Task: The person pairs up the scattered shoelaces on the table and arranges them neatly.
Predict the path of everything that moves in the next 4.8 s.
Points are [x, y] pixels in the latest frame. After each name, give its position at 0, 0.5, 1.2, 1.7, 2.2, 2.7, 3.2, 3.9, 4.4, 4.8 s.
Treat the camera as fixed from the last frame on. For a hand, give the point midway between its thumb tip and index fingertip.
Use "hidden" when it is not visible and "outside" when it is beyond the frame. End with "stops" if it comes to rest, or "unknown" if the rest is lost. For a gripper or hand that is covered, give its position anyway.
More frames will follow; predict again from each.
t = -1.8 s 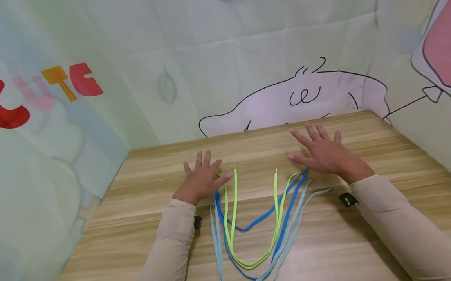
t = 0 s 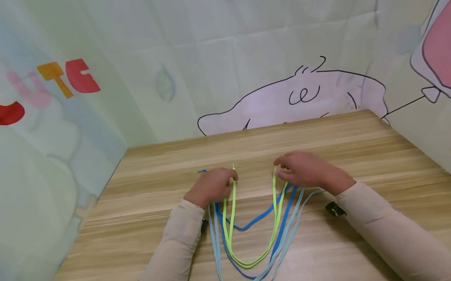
neon green shoelace: [249, 267] [250, 272] [251, 275] [252, 278] [252, 277] [255, 266] [255, 251] [257, 247] stops
neon green shoelace: [249, 264] [250, 266] [250, 264] [250, 263] [251, 260] [252, 255] [252, 248] [253, 244] stops
left hand: [224, 183] [222, 189] [220, 191] [218, 192] [216, 191] [215, 186] [214, 187] [243, 181] [267, 181] [266, 192]
right hand: [266, 169] [266, 172] [277, 179] [281, 186] [281, 191] [284, 181] [285, 169] [276, 155] [273, 151] [276, 146]

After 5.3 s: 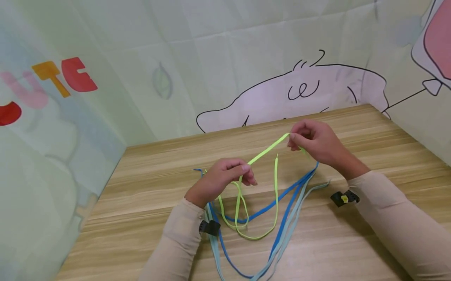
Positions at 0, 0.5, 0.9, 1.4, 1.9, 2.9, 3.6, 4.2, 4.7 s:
neon green shoelace: [244, 205] [223, 162] [218, 147] [228, 142] [236, 140] [246, 136] [252, 136] [254, 144] [254, 147]
left hand: [242, 173] [222, 160] [206, 153] [198, 148] [191, 147] [174, 146] [168, 147] [167, 149] [174, 149]
right hand: [282, 136] [289, 132] [294, 130] [296, 129] [300, 125] [312, 121] [320, 121] [325, 122] [321, 123]

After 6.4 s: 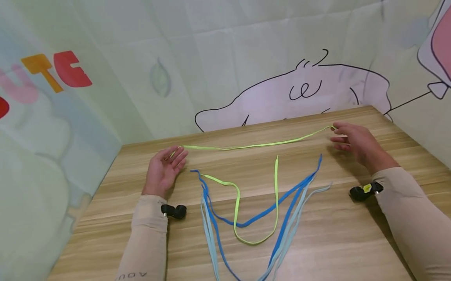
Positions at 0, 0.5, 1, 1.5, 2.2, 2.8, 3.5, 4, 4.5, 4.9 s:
left hand: [168, 146] [165, 148] [164, 148] [164, 150] [187, 153] [200, 156] stops
right hand: [323, 127] [322, 127] [322, 127] [298, 139] [278, 157] [269, 179] [278, 191] [279, 189] [277, 184] [273, 184]

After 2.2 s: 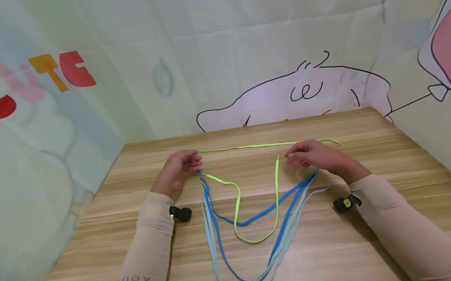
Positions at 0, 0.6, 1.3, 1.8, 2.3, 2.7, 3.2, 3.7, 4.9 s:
neon green shoelace: [252, 242] [252, 242] [252, 244] [252, 244] [251, 241] [251, 242] [246, 236] [247, 225] [263, 214]
left hand: [188, 152] [201, 155] [203, 156] [200, 156] [200, 156] [201, 156] [207, 156] [211, 157] [261, 173]
right hand: [278, 158] [269, 178] [278, 191] [280, 189] [278, 184] [273, 183] [268, 174] [269, 159] [275, 146]

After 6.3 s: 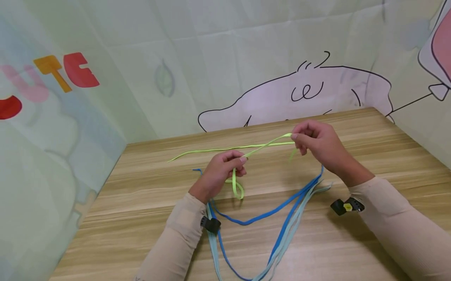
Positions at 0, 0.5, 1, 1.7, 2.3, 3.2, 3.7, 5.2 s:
neon green shoelace: [235, 187] [221, 168] [230, 152] [228, 147] [237, 144] [244, 140] [246, 137] [254, 140]
left hand: [238, 159] [229, 157] [223, 154] [209, 152] [198, 149] [184, 144] [175, 143] [171, 147]
right hand: [284, 137] [280, 140] [280, 140] [289, 133] [297, 130] [303, 129] [307, 128] [319, 127]

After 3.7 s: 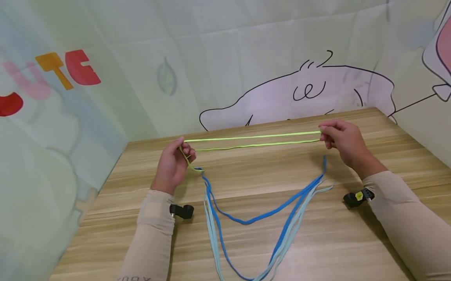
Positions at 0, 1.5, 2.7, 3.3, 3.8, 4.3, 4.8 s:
neon green shoelace: [248, 137] [255, 139] [253, 155] [254, 148] stops
left hand: [177, 141] [172, 146] [172, 148] [172, 153] [167, 154] stops
right hand: [309, 127] [321, 126] [305, 146] [316, 143] [317, 142] [321, 140] [324, 139]

